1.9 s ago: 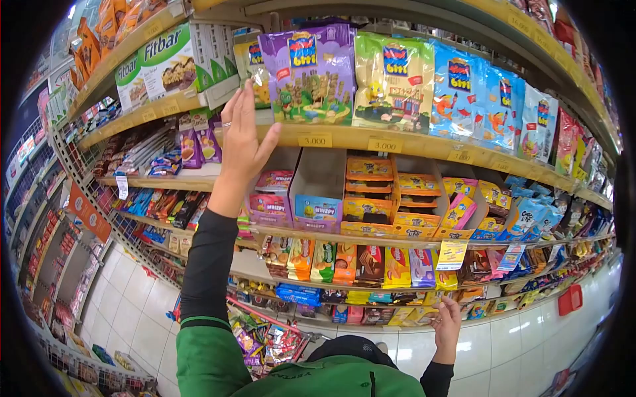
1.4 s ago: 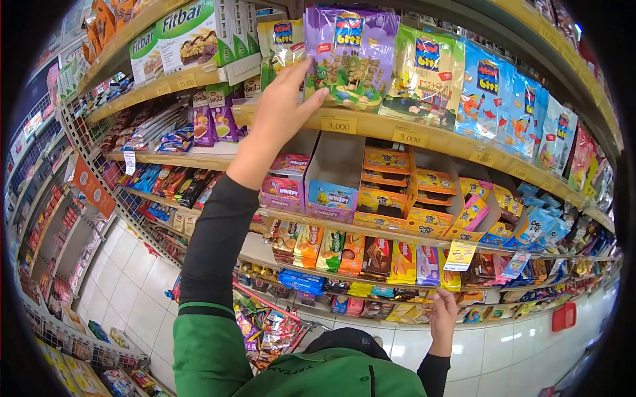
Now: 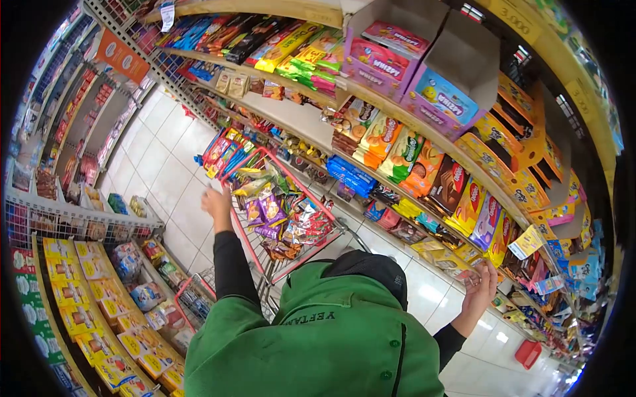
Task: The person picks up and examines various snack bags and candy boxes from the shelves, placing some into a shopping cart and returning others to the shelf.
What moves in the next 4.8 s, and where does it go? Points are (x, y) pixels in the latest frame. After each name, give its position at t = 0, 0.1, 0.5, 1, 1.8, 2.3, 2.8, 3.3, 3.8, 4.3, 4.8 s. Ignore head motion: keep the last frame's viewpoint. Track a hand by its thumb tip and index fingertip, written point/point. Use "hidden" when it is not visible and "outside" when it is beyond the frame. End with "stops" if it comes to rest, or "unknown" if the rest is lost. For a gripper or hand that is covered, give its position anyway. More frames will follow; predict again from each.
red-rimmed wire shopping cart: (280, 213) (280, 213) (280, 212) (282, 214) (283, 208) (260, 187) (246, 176) (248, 181) (232, 183) stops
yellow Tini Wini Biti snack bag: (252, 186) (252, 186) (252, 186) (252, 186) (252, 186) (252, 186) (238, 183) (238, 177) (223, 128) (323, 174) (370, 165)
left hand: (226, 188)/(207, 185) (238, 221)/(222, 223) (268, 256)/(257, 260) (273, 265)/(266, 270) (262, 255)/(261, 264) (241, 234)/(243, 240) (229, 174)/(226, 169) (210, 145)/(220, 150) (118, 167)/(152, 134) (212, 131)/(281, 138) (346, 159)/(356, 150)
right hand: (487, 268)/(489, 262) (484, 258)/(485, 251) (471, 238)/(470, 231) (490, 267)/(490, 260) (373, 235)/(372, 244) (344, 195)/(342, 203) (334, 178)/(331, 190) (329, 191)/(332, 197) (320, 181)/(323, 169) (381, 178)/(364, 153) (414, 207)/(422, 188)

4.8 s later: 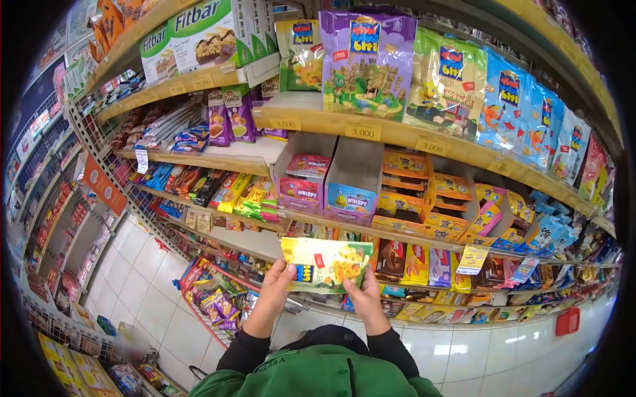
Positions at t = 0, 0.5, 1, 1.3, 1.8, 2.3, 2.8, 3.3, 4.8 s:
yellow Tini Wini Biti snack bag: (327, 265) (336, 279) (341, 265) (324, 271) (306, 288) (298, 274) (320, 38) (317, 54) (326, 54)
left hand: (291, 265)/(298, 258) (288, 267)/(285, 265) (256, 266)/(253, 241) (279, 281)/(275, 263) (261, 285)/(262, 278) (241, 272)/(240, 265) (224, 262)/(224, 251) (225, 258)/(229, 253) (222, 255)/(224, 250)
right hand: (347, 280)/(351, 267) (331, 304)/(335, 285) (328, 291)/(338, 270) (320, 291)/(334, 263) (285, 291)/(288, 277) (263, 269)/(254, 258) (287, 2)/outside (281, 31)/(283, 22) (281, 68)/(287, 58)

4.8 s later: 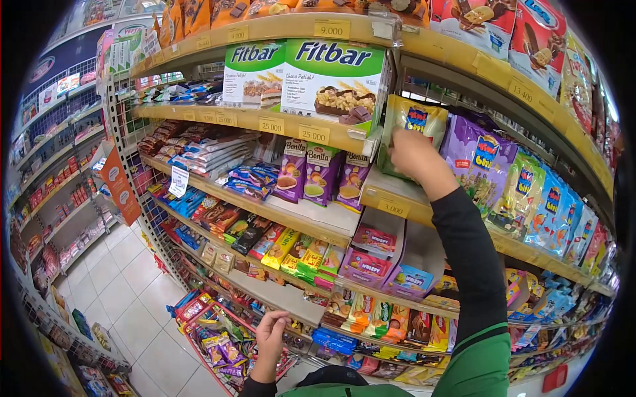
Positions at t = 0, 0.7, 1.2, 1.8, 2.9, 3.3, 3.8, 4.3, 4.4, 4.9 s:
yellow Tini Wini Biti snack bag: hidden hidden hidden (210, 321) (216, 319) (212, 319) (243, 294) (360, 344) (376, 336) (359, 319)
left hand: (282, 319)/(286, 314) (247, 311)/(250, 306) (217, 307)/(218, 301) (225, 352)/(228, 354) (221, 327)/(221, 323) (218, 325)/(216, 324) (237, 311)/(235, 299) (287, 361)/(307, 332) (308, 345)/(319, 313) (354, 341)/(351, 324)
right hand: (395, 149)/(400, 139) (407, 149)/(413, 124) (398, 151)/(399, 132) (374, 356)/(378, 343) outside outside (362, 357)/(364, 350) (375, 345)/(367, 330) (383, 346)/(384, 328) (377, 339)/(376, 336)

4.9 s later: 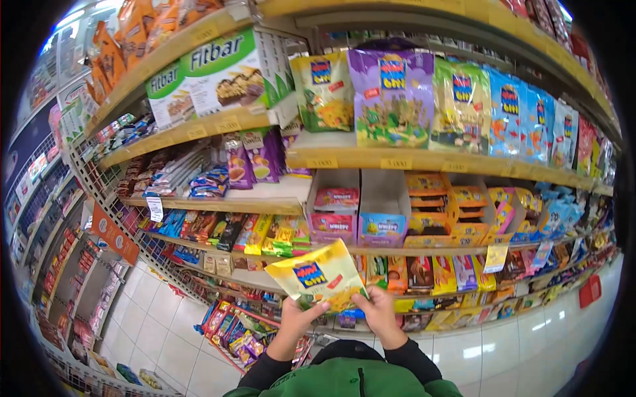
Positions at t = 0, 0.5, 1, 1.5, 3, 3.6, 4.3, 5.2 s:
yellow Tini Wini Biti snack bag: (318, 280) (252, 93) (322, 91) (321, 93) (323, 96) (329, 99) stops
left hand: (327, 303)/(321, 287) (270, 137)/(248, 123) (321, 113)/(296, 85) (312, 117)/(301, 76) (333, 113)/(331, 89) (301, 139)/(298, 109) (203, 332)/(201, 330) (263, 322)/(260, 323)
right hand: (355, 296)/(355, 293) (391, 292)/(387, 294) (416, 300)/(413, 303) (414, 300)/(412, 303) (398, 309)/(396, 307) (400, 314)/(399, 312) (381, 321)/(381, 321) (414, 353)/(415, 354)

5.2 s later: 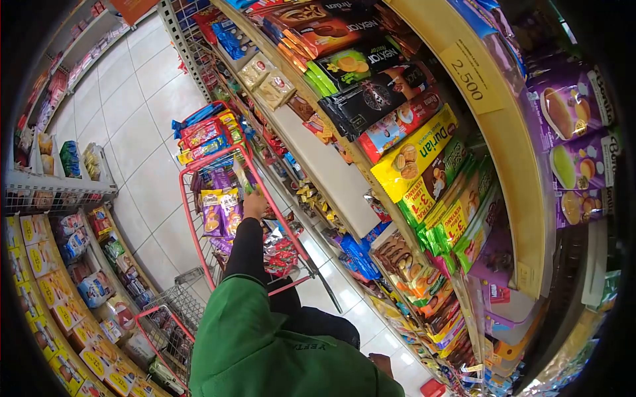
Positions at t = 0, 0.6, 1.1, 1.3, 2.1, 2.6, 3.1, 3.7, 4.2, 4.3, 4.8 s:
yellow Tini Wini Biti snack bag: (244, 180) (226, 203) (285, 294) (405, 341) (452, 392) hidden hidden hidden hidden hidden hidden
left hand: (264, 196)/(258, 191) (214, 222)/(219, 209) (203, 295)/(211, 286) (274, 333)/(296, 333) (431, 390)/(444, 368) unknown
right hand: (370, 357)/(368, 355) (372, 345)/(369, 344) (385, 332)/(383, 323) (389, 356)/(393, 336) (433, 387)/(444, 374) (435, 384)/(441, 375) (432, 379)/(436, 372) (430, 373)/(433, 366) (424, 370)/(426, 364) stops

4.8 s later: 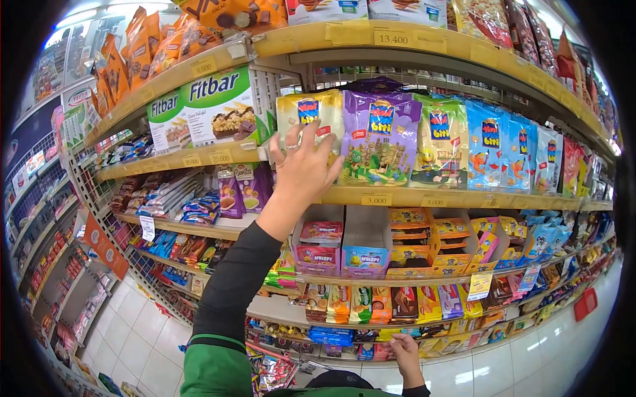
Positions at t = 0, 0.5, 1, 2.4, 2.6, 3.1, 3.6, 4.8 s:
red-rimmed wire shopping cart: (266, 369) (266, 369) (266, 369) (249, 371) (247, 370) (247, 371) (248, 369) (251, 366)
yellow Tini Wini Biti snack bag: (310, 133) (310, 136) (313, 127) (320, 142) stops
left hand: (341, 158)/(330, 141) (356, 159)/(336, 159) (342, 163)/(339, 159) outside outside outside outside outside
right hand: (392, 341)/(393, 336) (392, 342)/(394, 338) (387, 344)/(388, 340) (336, 209)/(338, 179) (327, 214)/(327, 188) (330, 343)/(326, 334) (349, 364)/(350, 356) (328, 365)/(324, 355)

